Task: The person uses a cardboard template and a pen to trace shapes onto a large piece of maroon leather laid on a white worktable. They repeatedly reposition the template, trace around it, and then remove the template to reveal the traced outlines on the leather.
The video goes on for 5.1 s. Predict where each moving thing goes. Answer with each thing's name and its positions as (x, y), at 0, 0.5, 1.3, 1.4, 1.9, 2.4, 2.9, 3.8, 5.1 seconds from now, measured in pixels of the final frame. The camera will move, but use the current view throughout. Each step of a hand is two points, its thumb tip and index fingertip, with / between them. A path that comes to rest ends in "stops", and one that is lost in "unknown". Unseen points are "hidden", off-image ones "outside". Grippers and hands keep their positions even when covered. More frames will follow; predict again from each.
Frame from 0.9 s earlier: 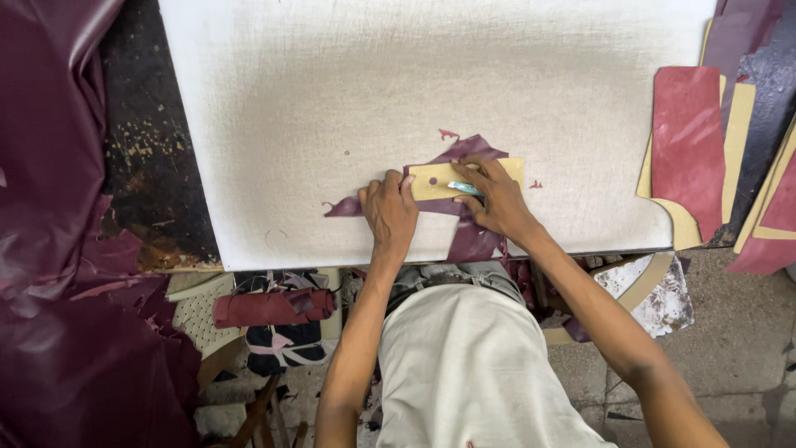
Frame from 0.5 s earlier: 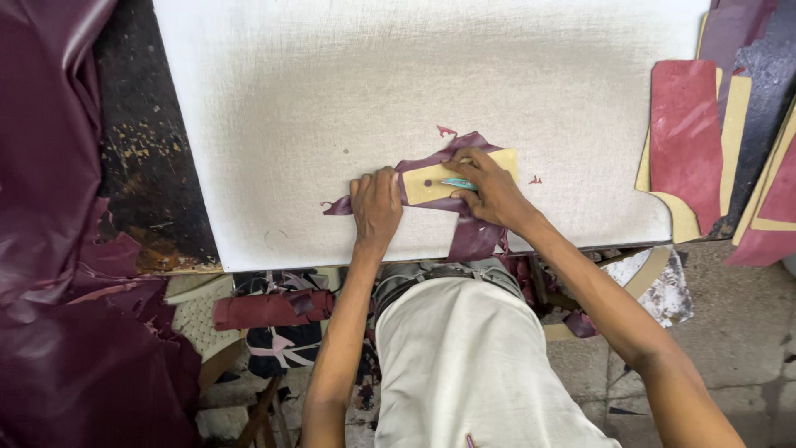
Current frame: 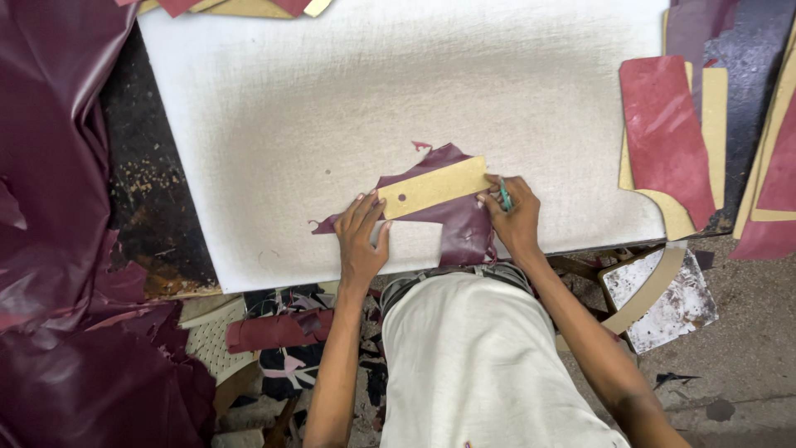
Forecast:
rectangular cardboard template with hole: (432, 188) (433, 189) (451, 187) (437, 195) (427, 193) (446, 192) (456, 196) (453, 192) (438, 193)
teal pen-like cutting knife: (504, 195) (506, 195) (467, 178) (506, 169) (452, 151) (431, 247) hidden hidden (558, 239)
left hand: (387, 225)/(383, 202) (388, 225)/(383, 204) (454, 243)/(434, 206) (453, 241)/(434, 201) (437, 243)/(433, 195) (410, 194)/(454, 184) (406, 190)/(467, 181) (424, 187)/(468, 176) (439, 206)/(438, 173)
right hand: (478, 198)/(483, 175) (487, 194)/(488, 186) (423, 200)/(403, 179) (463, 188)/(442, 171) (452, 162)/(460, 146) (440, 257)/(431, 237) (386, 216)/(385, 198) (437, 232)/(420, 219) (557, 245)/(559, 228)

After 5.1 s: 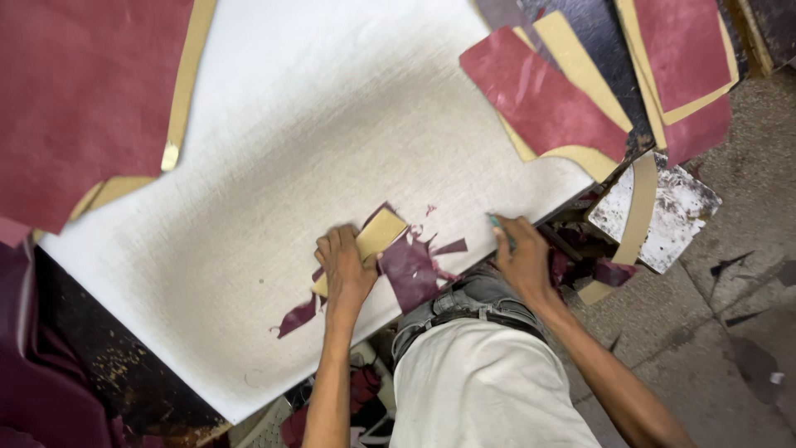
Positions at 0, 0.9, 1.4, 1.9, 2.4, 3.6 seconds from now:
rectangular cardboard template with hole: (369, 243) (421, 121) outside outside outside hidden
teal pen-like cutting knife: (500, 228) (529, 202) (567, 131) (552, 73) (597, 17) (484, 275)
rectangular maroon leather cutout: hidden (462, 112) outside outside outside hidden
left hand: (375, 256)/(358, 227) (444, 120)/(431, 114) (442, 114)/(436, 101) (488, 179)/(481, 151) (308, 302)/(291, 303) (420, 434)/(414, 430)
right hand: (501, 234)/(497, 217) (528, 204)/(522, 195) (552, 129)/(559, 119) (529, 99)/(548, 74) (579, 34)/(594, 20) (480, 289)/(483, 269)

